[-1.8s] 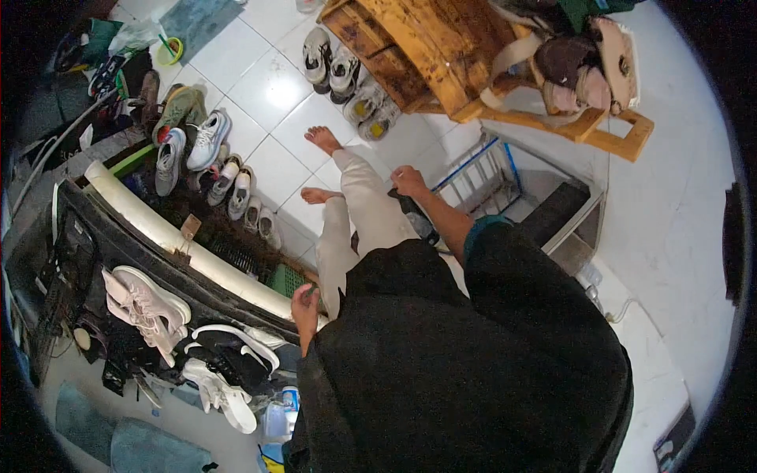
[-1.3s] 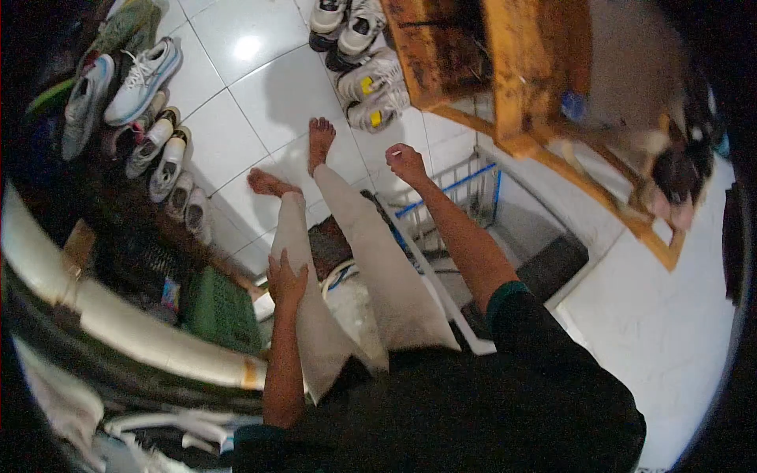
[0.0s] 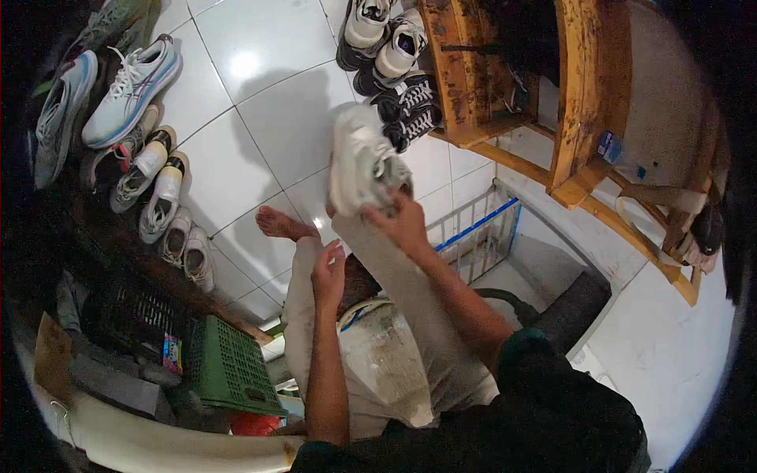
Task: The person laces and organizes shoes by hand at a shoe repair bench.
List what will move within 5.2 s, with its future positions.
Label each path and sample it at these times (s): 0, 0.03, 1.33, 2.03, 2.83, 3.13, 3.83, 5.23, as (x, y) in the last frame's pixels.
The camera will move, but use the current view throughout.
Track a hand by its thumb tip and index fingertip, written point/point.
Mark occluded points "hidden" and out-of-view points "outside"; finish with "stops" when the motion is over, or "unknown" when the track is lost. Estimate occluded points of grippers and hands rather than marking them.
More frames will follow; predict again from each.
pair of off-white sneakers with yellow insoles: (367, 166) (360, 168) (412, 124) (412, 125) (374, 128) stops
cream sneaker with black stripes: (368, 20) (368, 20) (368, 20) (382, 6) (241, 134) (239, 145) stops
cream sneaker with black stripes: (401, 50) (401, 50) (401, 50) (393, 44) (276, 138) (277, 143) (276, 147) (272, 129)
left hand: (341, 251)/(337, 241) (340, 250)/(337, 240) (383, 109)/(377, 74) (377, 72)/(389, 48) (272, 196)/(263, 183) (264, 158)/(253, 146) (276, 145)/(270, 137) (256, 135)/(248, 135)
right hand: (372, 200)/(386, 188) (366, 208)/(381, 192) (380, 158)/(398, 151) (368, 163)/(386, 154) (309, 132)/(308, 118) (291, 150)/(288, 142) (294, 140)/(295, 136) (271, 130)/(275, 124)

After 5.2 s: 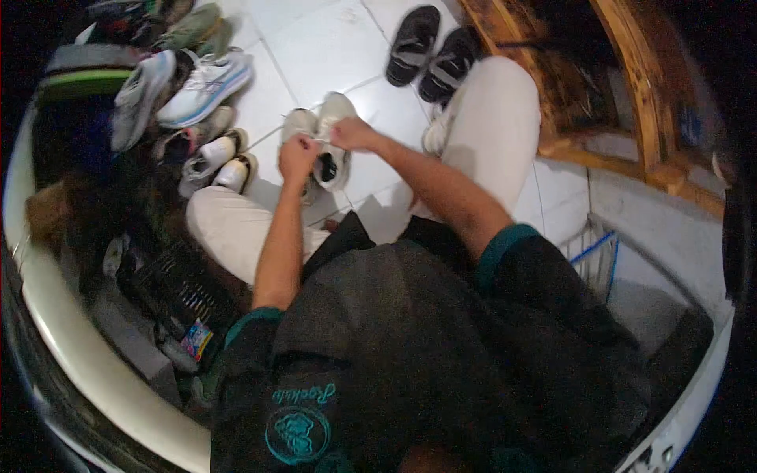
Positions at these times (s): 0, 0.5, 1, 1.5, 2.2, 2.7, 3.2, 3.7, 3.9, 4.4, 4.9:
left hand: (315, 144)/(309, 146) (367, 239)/(366, 229) (352, 204)/(341, 216) (360, 199)/(343, 216) (321, 151)/(313, 150) (323, 148)/(317, 140) (329, 173)/(325, 167) (352, 193)/(356, 189) (351, 187)/(350, 185) (325, 160)/(319, 158) (323, 161)/(320, 158)
right hand: (332, 142)/(338, 139) (419, 219)/(417, 204) (382, 192)/(396, 194) (364, 227)/(387, 228) (336, 147)/(332, 133) (333, 123)/(334, 114) (327, 145)/(327, 142) (334, 142)/(332, 131) (347, 149)/(351, 139) (336, 143)/(334, 139) (322, 145)/(332, 144)

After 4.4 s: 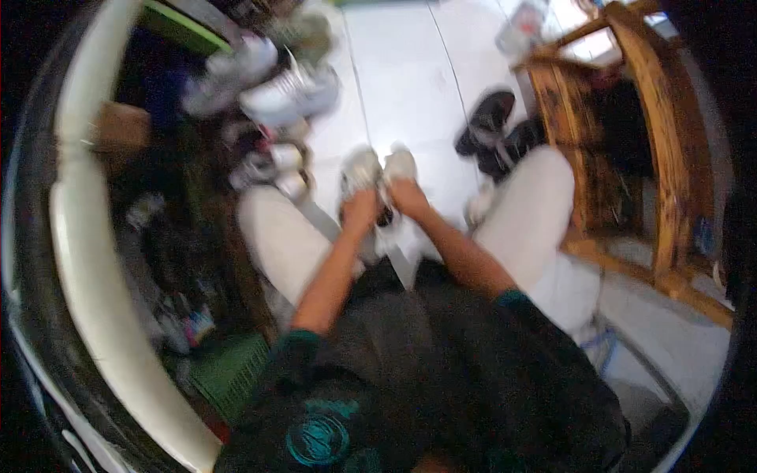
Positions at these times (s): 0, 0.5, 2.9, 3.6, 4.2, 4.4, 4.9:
cream sneaker with black stripes: (360, 175) (360, 175) (360, 175) (360, 175) (360, 175) (372, 182) (367, 199)
cream sneaker with black stripes: (399, 177) (410, 188) (406, 237) (407, 190) (408, 193) (411, 186) (417, 193)
right hand: (408, 190)/(408, 186) (396, 188)/(403, 190) (665, 109)/(650, 72) (405, 202)/(400, 192) (410, 198)/(415, 188) (400, 211)/(407, 198) (402, 235)/(411, 226)

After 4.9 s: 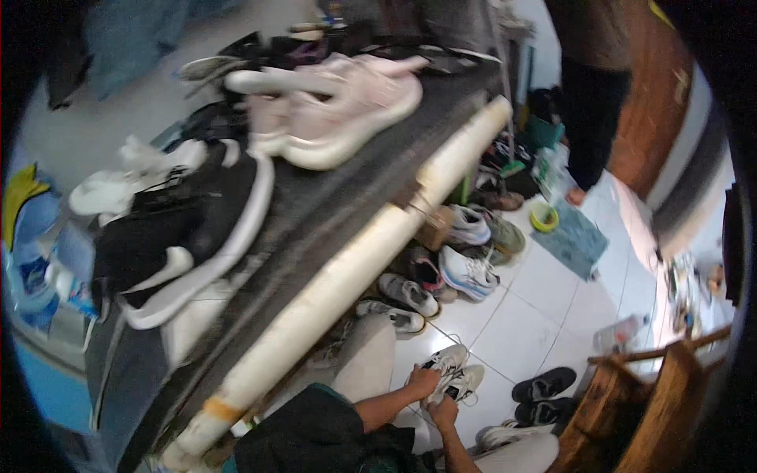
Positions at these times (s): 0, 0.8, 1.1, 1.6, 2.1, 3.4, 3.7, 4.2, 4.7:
cream sneaker with black stripes: (441, 364) hidden (46, 377) (93, 385) stops
cream sneaker with black stripes: (461, 385) outside (113, 407) (146, 375) (116, 384) (156, 389) stops
right hand: (430, 402)/(440, 401) outside unknown

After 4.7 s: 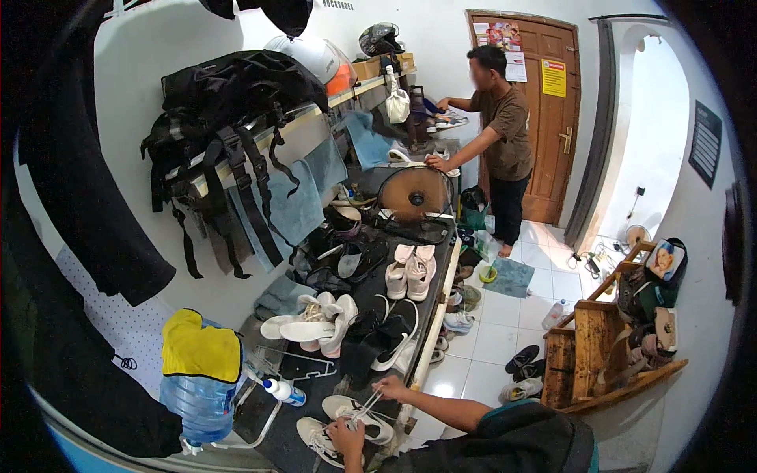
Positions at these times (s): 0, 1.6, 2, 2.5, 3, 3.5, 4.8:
cream sneaker with black stripes: (357, 420) (359, 414) (353, 419) (350, 418) (357, 419) (358, 417) (342, 418)
left hand: (359, 424)/(347, 423) (356, 420)/(349, 423) (313, 429)/(317, 429) (341, 455)/(334, 434) (352, 421)/(348, 421) (351, 422)/(344, 423) (318, 425)/(324, 428)
right hand: (371, 389)/(376, 391) (382, 374)/(395, 370) (392, 410)/(393, 402) (362, 419)/(356, 416) (359, 413)/(358, 407) (354, 410)/(360, 412) (369, 401)/(372, 398)

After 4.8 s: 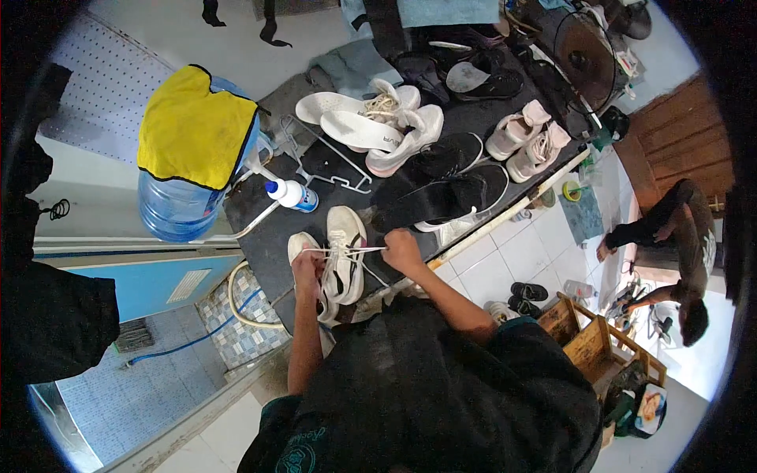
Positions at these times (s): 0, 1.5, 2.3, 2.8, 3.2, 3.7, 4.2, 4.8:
left hand: (314, 249)/(319, 256) (262, 263)/(258, 268) (329, 249)/(327, 247) (331, 245)/(324, 246) (327, 244)/(321, 246) (327, 248)/(322, 243) (314, 247)/(312, 248) (340, 240)/(334, 240)
right hand: (384, 248)/(389, 247) (475, 233)/(473, 235) (337, 247)/(337, 241) (337, 240)/(338, 237) (333, 244)/(337, 241) (333, 241)/(333, 236) (359, 233)/(357, 228) (354, 235)/(358, 234)

